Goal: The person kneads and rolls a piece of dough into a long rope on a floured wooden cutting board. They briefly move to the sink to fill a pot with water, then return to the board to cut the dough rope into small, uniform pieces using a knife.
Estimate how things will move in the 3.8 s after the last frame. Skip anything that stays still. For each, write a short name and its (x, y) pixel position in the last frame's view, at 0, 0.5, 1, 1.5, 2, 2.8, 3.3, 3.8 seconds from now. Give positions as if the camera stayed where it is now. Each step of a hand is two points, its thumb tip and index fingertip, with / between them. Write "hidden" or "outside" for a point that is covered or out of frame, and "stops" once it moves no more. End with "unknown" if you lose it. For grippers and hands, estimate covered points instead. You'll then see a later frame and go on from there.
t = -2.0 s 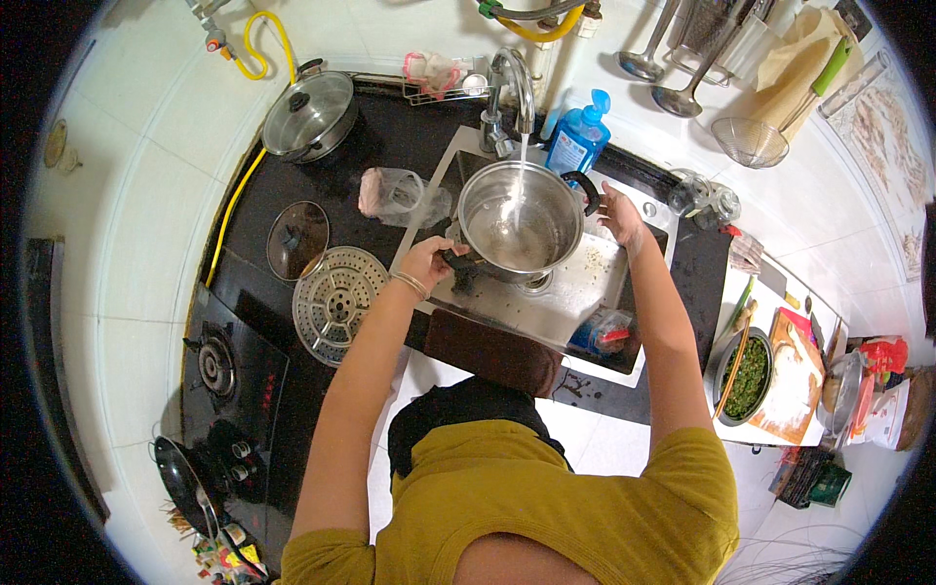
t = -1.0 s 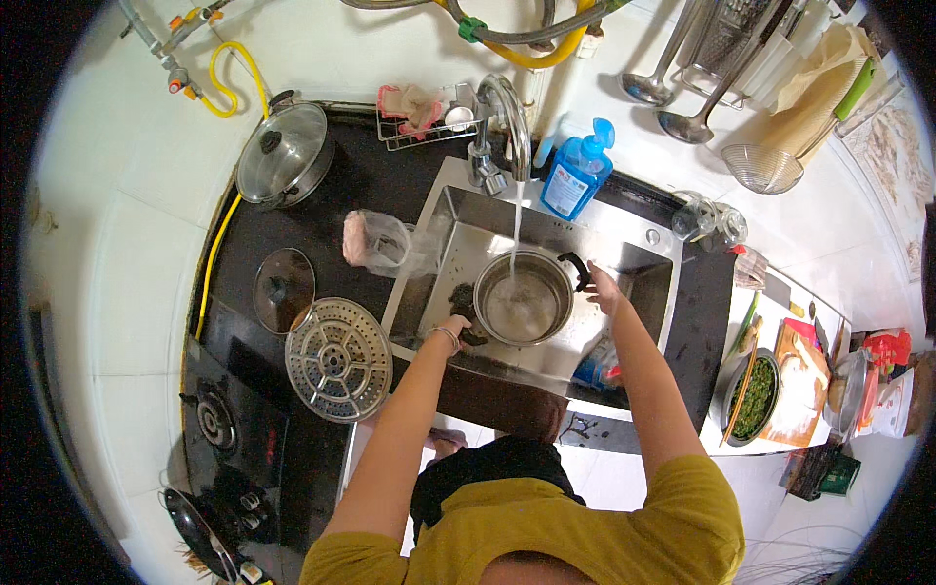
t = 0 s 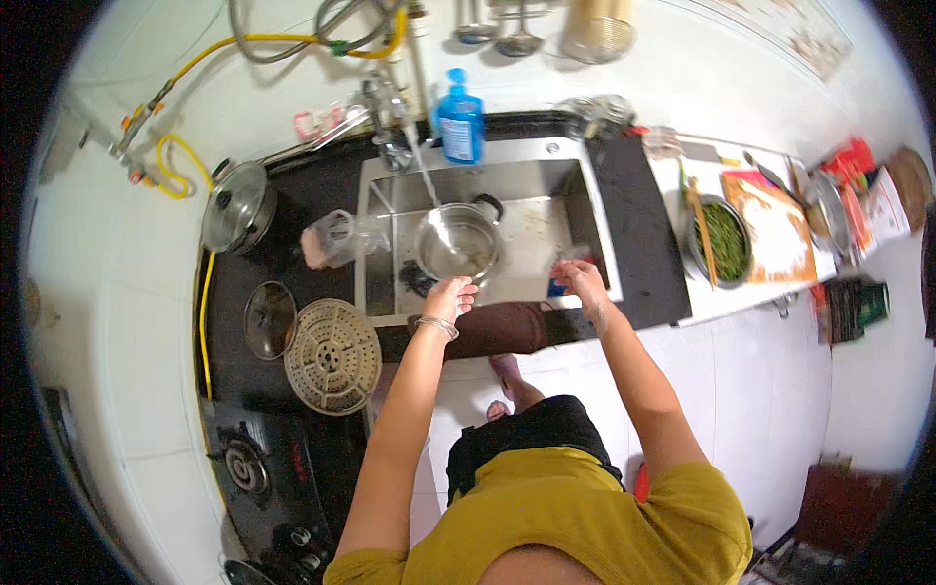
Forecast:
black-handled cleaver: (766, 174) (766, 174) (766, 174) (766, 174) (766, 174) (807, 217) (804, 253) (810, 255)
left hand: (463, 278)/(469, 281) (641, 320)/(644, 326) (757, 323)/(755, 325) (767, 276)/(763, 279) (760, 254)/(758, 240) (786, 259)/(788, 253) stops
right hand: (562, 261)/(553, 267) (704, 345)/(694, 347) (784, 349)/(777, 351) (800, 302)/(796, 305) (789, 208)/(788, 200) (814, 237)/(811, 234) (811, 276)/(807, 276) (815, 276)/(812, 274)

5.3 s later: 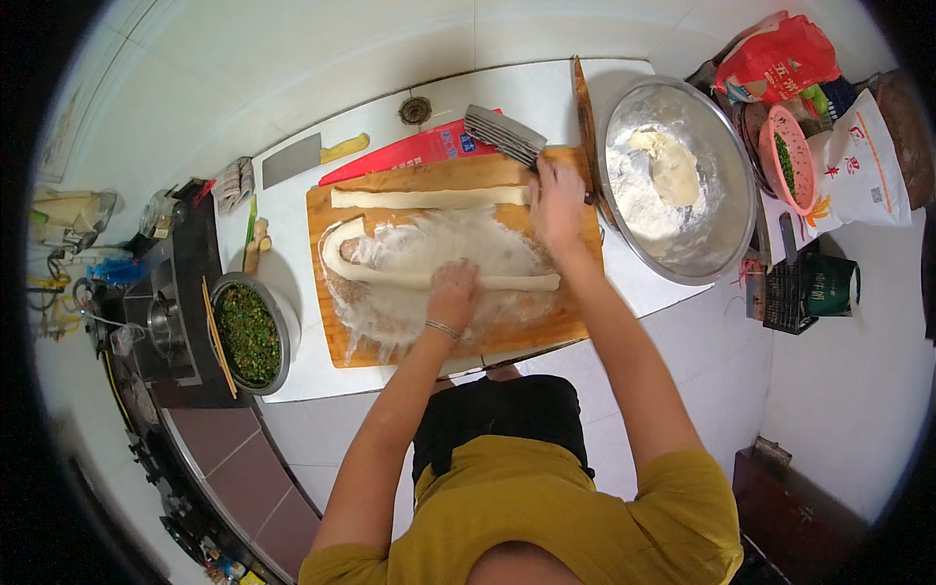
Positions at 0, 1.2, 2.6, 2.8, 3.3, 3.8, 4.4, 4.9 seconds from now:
black-handled cleaver: (516, 142) (518, 144) (518, 144) (518, 144) (518, 144) (518, 144) (515, 137) (581, 258)
long hooked dough rope: (421, 281) (439, 283) (432, 301) (435, 299) (429, 308) (421, 301) (417, 290) (422, 290)
left hand: (475, 287)/(476, 267) (437, 280)/(432, 249) (451, 305)/(451, 274) (448, 299)/(447, 269) (401, 316)/(398, 286) (368, 306)/(361, 277) (470, 300)/(474, 274) (549, 288)/(554, 272)
right hand: (535, 185)/(542, 164) (520, 267)/(534, 233) (482, 326)/(480, 295) (484, 314)/(486, 283) (513, 319)/(513, 287) (515, 307)/(520, 275) (538, 166)/(542, 148) (587, 311)/(592, 293)

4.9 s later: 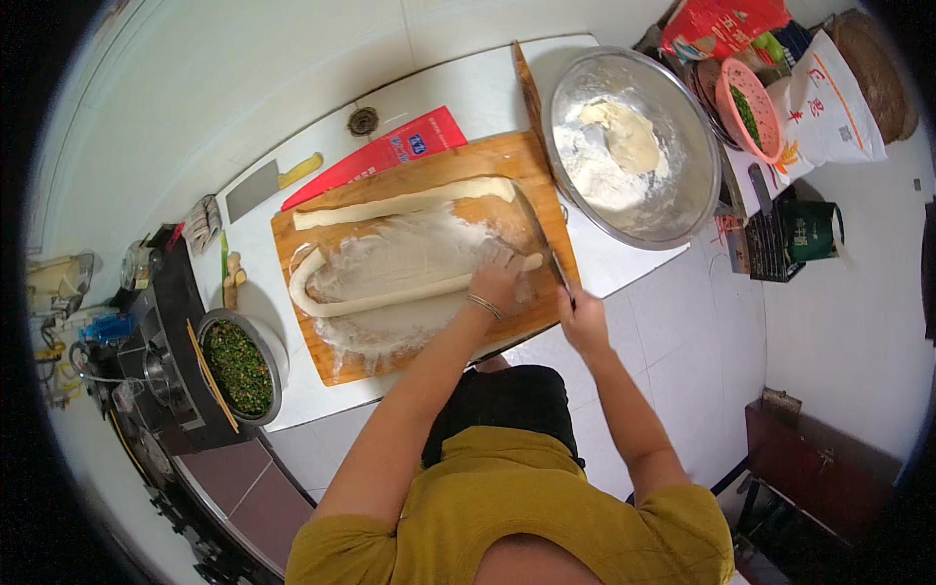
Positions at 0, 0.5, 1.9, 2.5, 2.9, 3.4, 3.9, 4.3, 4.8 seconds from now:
black-handled cleaver: (544, 241) (539, 268) (514, 264) (510, 281) (503, 270) (488, 276) (488, 278) (478, 277) (462, 272)
long hooked dough rope: (395, 297) (394, 294) (383, 297) (375, 299) (373, 299) (362, 301) (363, 302) (358, 304) (351, 305)
left hand: (520, 276)/(523, 259) (512, 268)/(515, 255) (494, 266)/(491, 259) (486, 283)/(488, 273) (477, 282)/(480, 272) (472, 275)/(471, 267) (461, 293)/(465, 280) (459, 294)/(463, 281) (446, 284)/(445, 277)
right hand: (559, 292)/(562, 273) (557, 318)/(560, 304) (529, 307)/(537, 303) (525, 329)/(529, 320) (517, 314)/(522, 310) (505, 325)/(512, 317) (499, 324)/(507, 316) (492, 325)/(501, 324) (481, 325)/(489, 323)

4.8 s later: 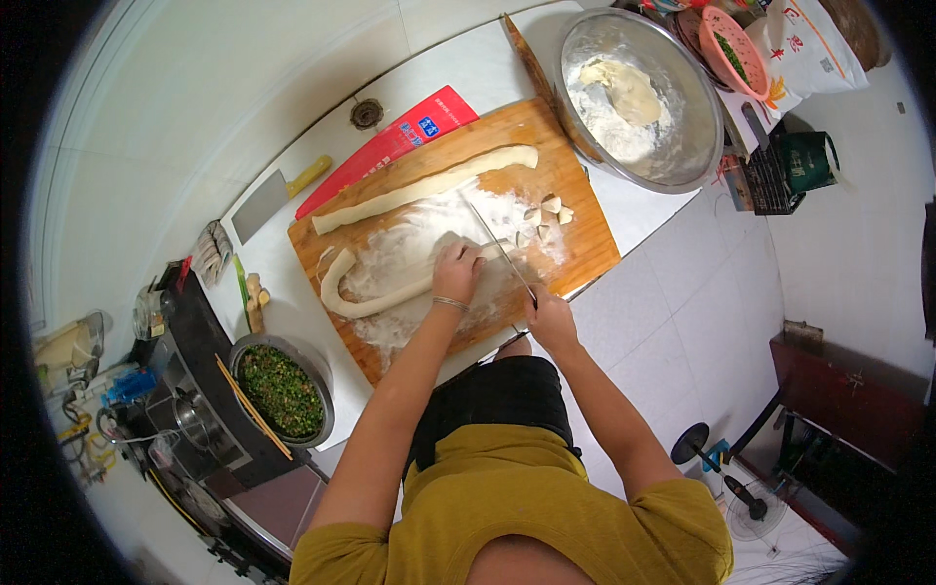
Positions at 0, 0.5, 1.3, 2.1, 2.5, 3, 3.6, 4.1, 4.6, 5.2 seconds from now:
black-handled cleaver: (497, 246) (503, 248) (489, 254) (469, 271) (463, 263) (449, 267) (450, 282) (447, 265) (435, 277) (432, 302)
long hooked dough rope: (388, 301) (389, 303) (380, 304) (371, 305) (370, 304) (360, 306) (370, 308) (366, 307) (360, 306) (368, 312)
left hand: (481, 261)/(479, 255) (473, 283)/(476, 268) (462, 278)/(459, 271) (457, 291)/(456, 285) (455, 294)/(456, 282) (444, 285)/(439, 279) (441, 305)/(441, 297) (430, 305)/(428, 296) (426, 303)/(421, 293) (433, 317)/(428, 312)
right hand: (526, 295)/(532, 291) (522, 292)/(526, 283) (512, 298)/(515, 288) (497, 319)/(505, 313) (489, 306)/(498, 305) (481, 318)/(489, 314) (479, 328)/(485, 321) (472, 307)/(478, 304) (468, 320)/(477, 317) (470, 347)/(479, 343)

